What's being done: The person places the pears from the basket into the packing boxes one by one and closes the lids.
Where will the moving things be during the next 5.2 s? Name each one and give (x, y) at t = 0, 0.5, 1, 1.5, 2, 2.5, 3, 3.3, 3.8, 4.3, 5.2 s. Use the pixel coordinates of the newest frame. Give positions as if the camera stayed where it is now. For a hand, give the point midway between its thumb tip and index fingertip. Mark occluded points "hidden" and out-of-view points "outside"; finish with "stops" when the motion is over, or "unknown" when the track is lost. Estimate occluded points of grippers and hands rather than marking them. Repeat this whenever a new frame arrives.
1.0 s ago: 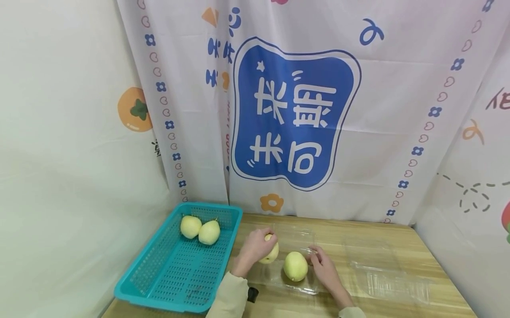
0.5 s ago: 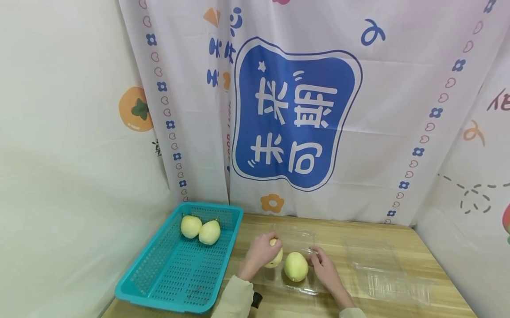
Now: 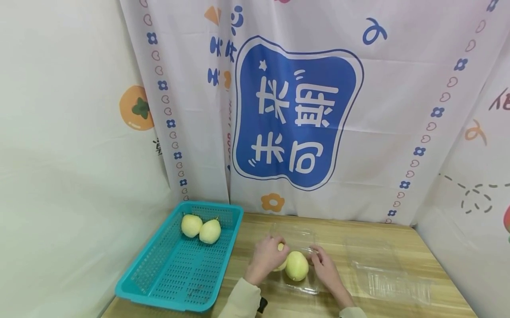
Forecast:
pale yellow pear: (277, 257) (279, 262) (279, 265) (279, 268) stops
left hand: (279, 246) (282, 251) (282, 255) (282, 259) (282, 256) (278, 250) (273, 242) (268, 239) (261, 239) stops

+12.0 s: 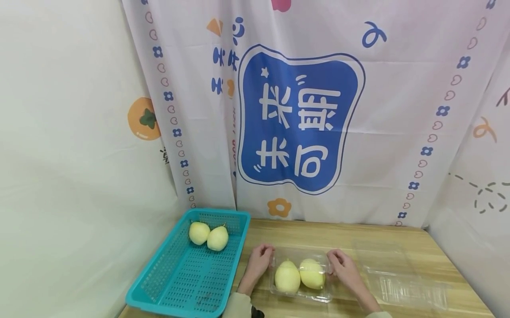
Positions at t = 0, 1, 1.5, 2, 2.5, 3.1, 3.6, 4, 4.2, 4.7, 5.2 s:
left hand: (266, 248) (267, 251) (267, 252) (267, 256) (269, 259) (272, 266) (272, 267) (270, 273) (270, 273) (270, 270) (268, 269)
right hand: (320, 253) (317, 256) (317, 257) (316, 256) (317, 257) (318, 258) (320, 265) (322, 278) (322, 281) stops

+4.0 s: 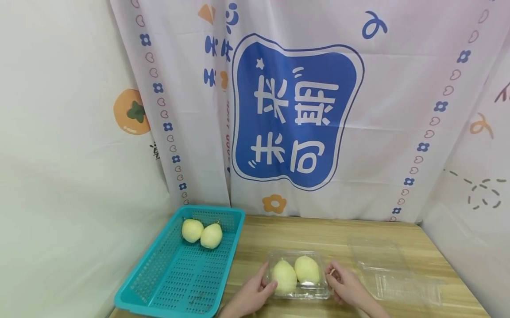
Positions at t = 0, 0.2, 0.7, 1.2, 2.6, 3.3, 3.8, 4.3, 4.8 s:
pale yellow pear: (284, 276) (284, 276) (283, 274) (282, 272) (283, 267) (283, 264) (283, 258) (283, 251) (283, 242)
pale yellow pear: (308, 270) (308, 270) (307, 270) (307, 268) (306, 262) (306, 259) (306, 252) (304, 245) (303, 237)
clear plastic clamshell box: (297, 275) (297, 275) (297, 273) (296, 272) (295, 266) (296, 263) (295, 256) (295, 249) (294, 240)
left hand: (266, 271) (266, 272) (265, 268) (263, 267) (263, 266) (263, 262) (263, 256) (263, 250) (264, 242)
right hand: (317, 276) (318, 279) (318, 282) (316, 282) (315, 277) (314, 273) (314, 265) (313, 257) (311, 249)

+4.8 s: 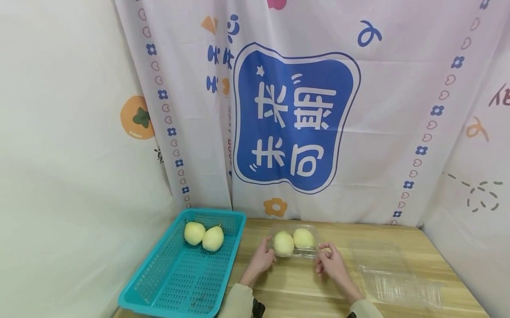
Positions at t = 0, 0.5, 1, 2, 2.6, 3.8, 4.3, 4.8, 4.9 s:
pale yellow pear: (284, 244) (283, 236) (282, 232) stops
pale yellow pear: (304, 239) (302, 231) (301, 227) stops
clear plastic clamshell box: (294, 242) (293, 234) (292, 230) stops
left hand: (265, 244) (264, 233) (263, 229) (264, 233) (276, 233) (318, 245) (335, 256) (346, 266) (348, 268)
right hand: (311, 251) (309, 240) (307, 235) (307, 244) (312, 245) (377, 246) (398, 257) (402, 269) (402, 271)

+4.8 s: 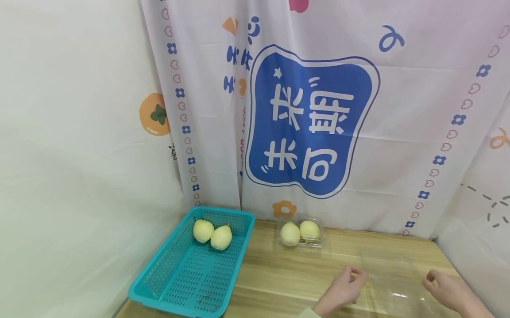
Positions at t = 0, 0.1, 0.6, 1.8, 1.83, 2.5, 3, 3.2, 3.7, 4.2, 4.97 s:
clear plastic clamshell box: (400, 284) (400, 285) (393, 287) (378, 286) (378, 286) (362, 287) (349, 288) (344, 289) (335, 290) (326, 292) (325, 295)
left hand: (358, 274) (360, 276) (365, 281) (346, 276) (345, 275) (326, 271) (312, 268) (309, 267) (299, 266) (296, 264) (293, 260)
right hand: (416, 281) (416, 283) (406, 285) (389, 284) (389, 284) (376, 285) (362, 291) (357, 293) (344, 287) (330, 282) (321, 283)

